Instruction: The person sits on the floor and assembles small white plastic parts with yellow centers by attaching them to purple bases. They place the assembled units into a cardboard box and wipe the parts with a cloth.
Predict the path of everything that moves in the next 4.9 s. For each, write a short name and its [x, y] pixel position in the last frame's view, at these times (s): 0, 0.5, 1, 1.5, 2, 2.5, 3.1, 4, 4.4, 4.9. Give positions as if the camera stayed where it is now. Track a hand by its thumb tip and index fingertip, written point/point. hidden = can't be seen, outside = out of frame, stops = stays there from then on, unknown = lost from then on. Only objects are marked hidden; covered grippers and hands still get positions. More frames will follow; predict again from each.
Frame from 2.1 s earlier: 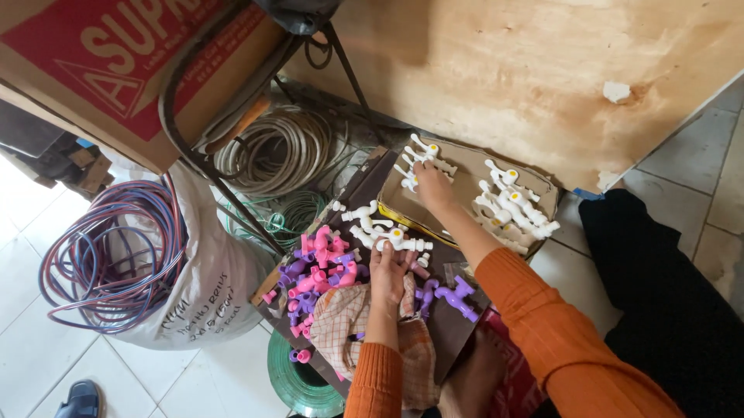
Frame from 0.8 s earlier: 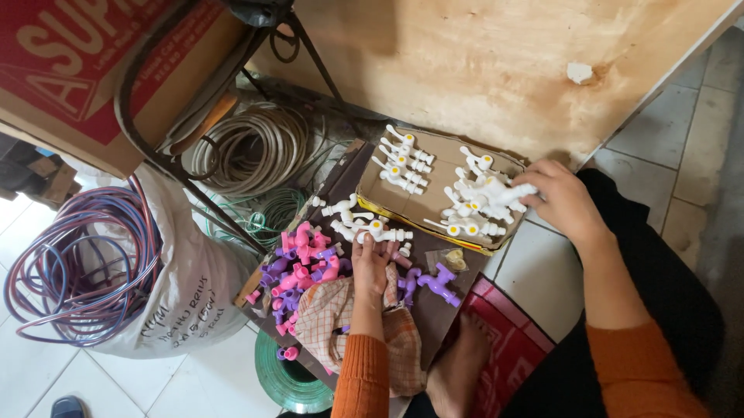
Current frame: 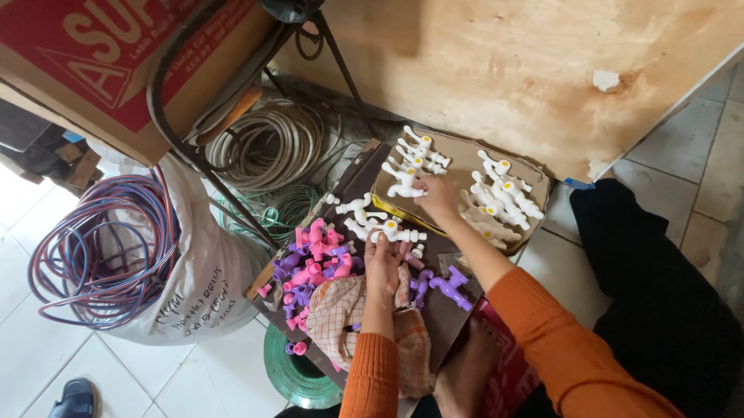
white plastic tap with yellow dot: hidden [482, 216] [478, 217] [472, 219] [400, 188] [409, 192] stops
white plastic tap with yellow dot: [479, 230] [479, 230] [479, 230] [479, 230] [479, 230] [479, 230] [469, 233] [401, 198] [392, 198] [401, 202]
right hand: [410, 203]/[412, 188] [421, 195]/[415, 191] [430, 193]/[432, 182] [484, 228]/[478, 217] [402, 196]/[401, 187] [431, 192]/[435, 179] [459, 240]/[457, 232] [404, 205]/[402, 195] [389, 205]/[389, 192] [517, 168]/[516, 161]

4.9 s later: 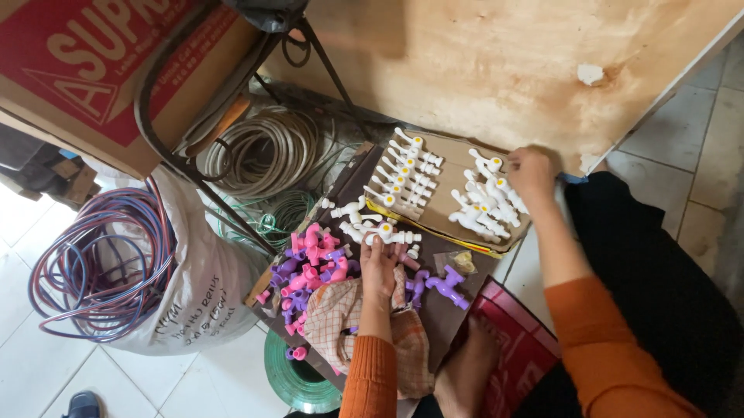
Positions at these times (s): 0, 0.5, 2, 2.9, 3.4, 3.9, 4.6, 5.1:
white plastic tap with yellow dot: [493, 166] [486, 164] [458, 157] stops
white plastic tap with yellow dot: [389, 235] [389, 233] [390, 234] [382, 236] [383, 242] [385, 242] [388, 255] [391, 257]
white plastic tap with yellow dot: [498, 187] [498, 187] [488, 185] [400, 236] [396, 243] [397, 244] [382, 240] [392, 242]
white plastic tap with yellow dot: hidden hidden hidden [502, 185] [502, 185] [471, 180] [383, 230] [391, 228]
left hand: [376, 237]/[373, 230] [376, 235]/[374, 229] [376, 236]/[374, 231] [371, 236]/[372, 230] [392, 243]/[371, 230] [393, 241]/[372, 228] [385, 246]/[379, 235] [379, 245]/[375, 233]
right hand: [510, 163]/[509, 156] [488, 170]/[486, 160] [482, 193]/[484, 178] [390, 219]/[392, 213] [447, 193]/[449, 178] [477, 199]/[481, 179] [389, 256]/[394, 234] [481, 171]/[486, 163]

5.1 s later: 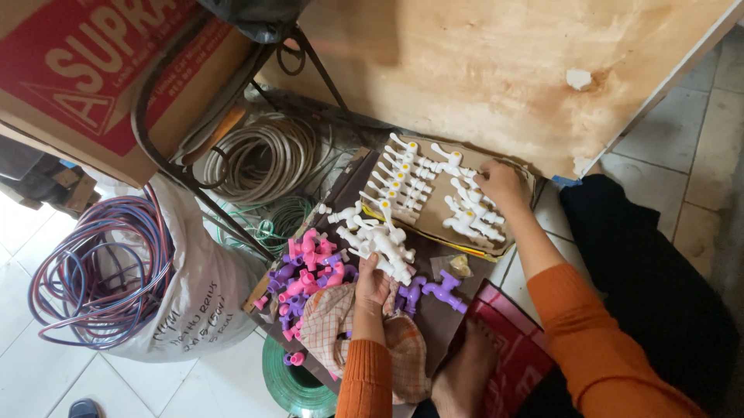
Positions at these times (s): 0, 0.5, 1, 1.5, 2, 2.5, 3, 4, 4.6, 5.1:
white plastic tap with yellow dot: [477, 197] [473, 194] [445, 174] [450, 190] [448, 188] [454, 177] stops
white plastic tap with yellow dot: [480, 212] [480, 212] [480, 212] [480, 212] [480, 212] [480, 212] [480, 212] [447, 184] stops
white plastic tap with yellow dot: [475, 224] [475, 224] [475, 224] [475, 224] [475, 224] [475, 224] [475, 224] [475, 224] [475, 224] [459, 213]
right hand: [476, 176]/[481, 168] [466, 196]/[475, 185] [451, 180]/[452, 170] [481, 199]/[471, 190] [463, 201]/[467, 191] [472, 189]/[469, 184] [482, 191]/[474, 183] [457, 193]/[455, 177] [458, 190]/[464, 177] [466, 224]/[459, 212]

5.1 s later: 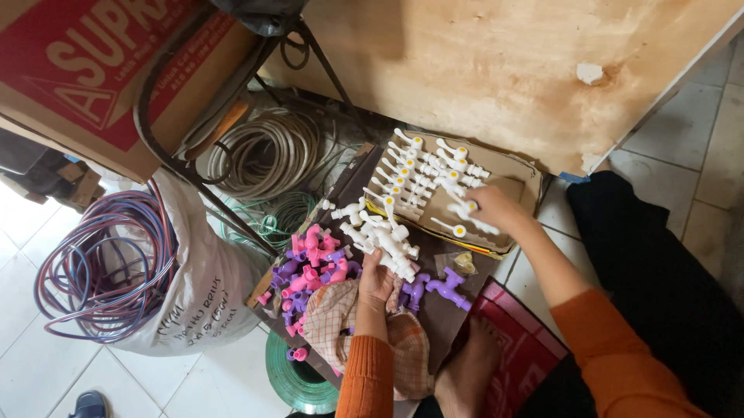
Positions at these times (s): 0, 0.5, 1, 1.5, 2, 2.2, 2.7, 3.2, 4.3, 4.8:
white plastic tap with yellow dot: [396, 245] [397, 245] [397, 246] [397, 245] [397, 245] [397, 245] [398, 248] [393, 243] [414, 224] [436, 218]
white plastic tap with yellow dot: [393, 230] [394, 230] [394, 231] [394, 230] [395, 231] [395, 232] [397, 233] [438, 211] hidden hidden
white plastic tap with yellow dot: [464, 210] [448, 191] [453, 189] stops
white plastic tap with yellow dot: [463, 232] [463, 232] [458, 232] [447, 207] [441, 202] [438, 201] [449, 198] stops
right hand: [470, 221]/[463, 209] [453, 196]/[452, 180] [466, 240]/[453, 231] [448, 218]/[445, 202] [443, 204]/[443, 189] [438, 205]/[438, 192] [398, 239]/[400, 222] [442, 220]/[441, 206] [415, 226]/[416, 207] [436, 228]/[435, 214]

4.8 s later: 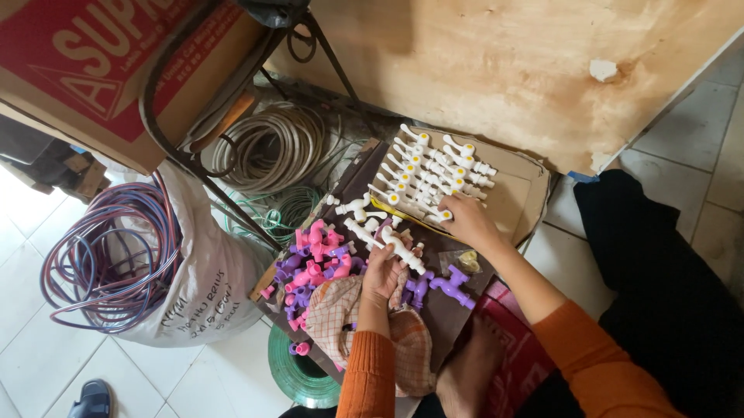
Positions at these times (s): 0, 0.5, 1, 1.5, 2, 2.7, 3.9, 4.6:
white plastic tap with yellow dot: [401, 248] [402, 242] [402, 243] [405, 253] [395, 264] [404, 268] [403, 280] [397, 273]
left hand: [392, 245]/[392, 234] [392, 246]/[388, 233] [400, 244]/[397, 232] [397, 248]/[377, 234] [400, 269]/[377, 251] [415, 275]/[395, 268] stops
right hand: [441, 225]/[440, 211] [439, 227]/[437, 211] [418, 262]/[419, 255] [423, 273]/[426, 258] [426, 276]/[423, 254] [432, 281]/[431, 265] [426, 282]/[425, 276] [416, 291]/[423, 276]

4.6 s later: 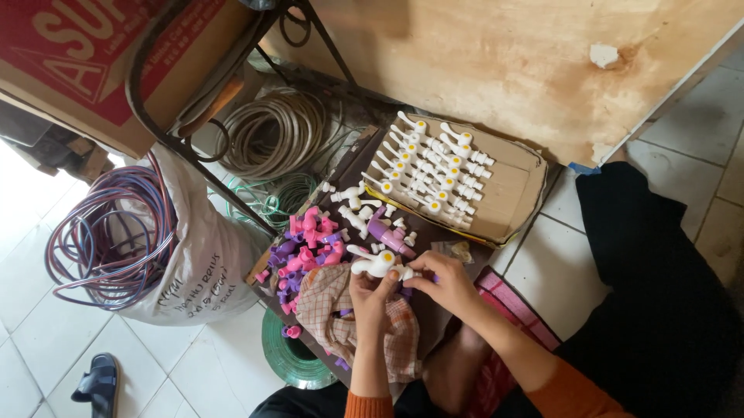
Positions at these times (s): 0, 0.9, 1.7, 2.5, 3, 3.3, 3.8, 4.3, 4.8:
shallow cardboard box: [457, 178] [457, 178] [457, 178] [457, 178] [457, 178] [457, 178] [452, 177] [453, 173] [449, 162]
white plastic tap with yellow dot: [381, 264] [387, 268] [464, 185] [500, 158] [502, 156] [495, 157] [483, 158] stops
left hand: [401, 272]/[379, 262] [401, 280]/[382, 268] [417, 270]/[395, 250] [401, 270]/[384, 254] [401, 270]/[385, 254] [389, 270]/[377, 255] [408, 217]/[389, 212] [424, 200]/[393, 193] [421, 190]/[390, 182]
right hand: [402, 281]/[409, 267] [403, 292]/[411, 282] [468, 187]/[474, 169] [500, 161]/[502, 147] [502, 159]/[508, 141] [503, 154]/[508, 139] [466, 239]/[467, 228] [460, 233]/[464, 228] [455, 220]/[459, 216]

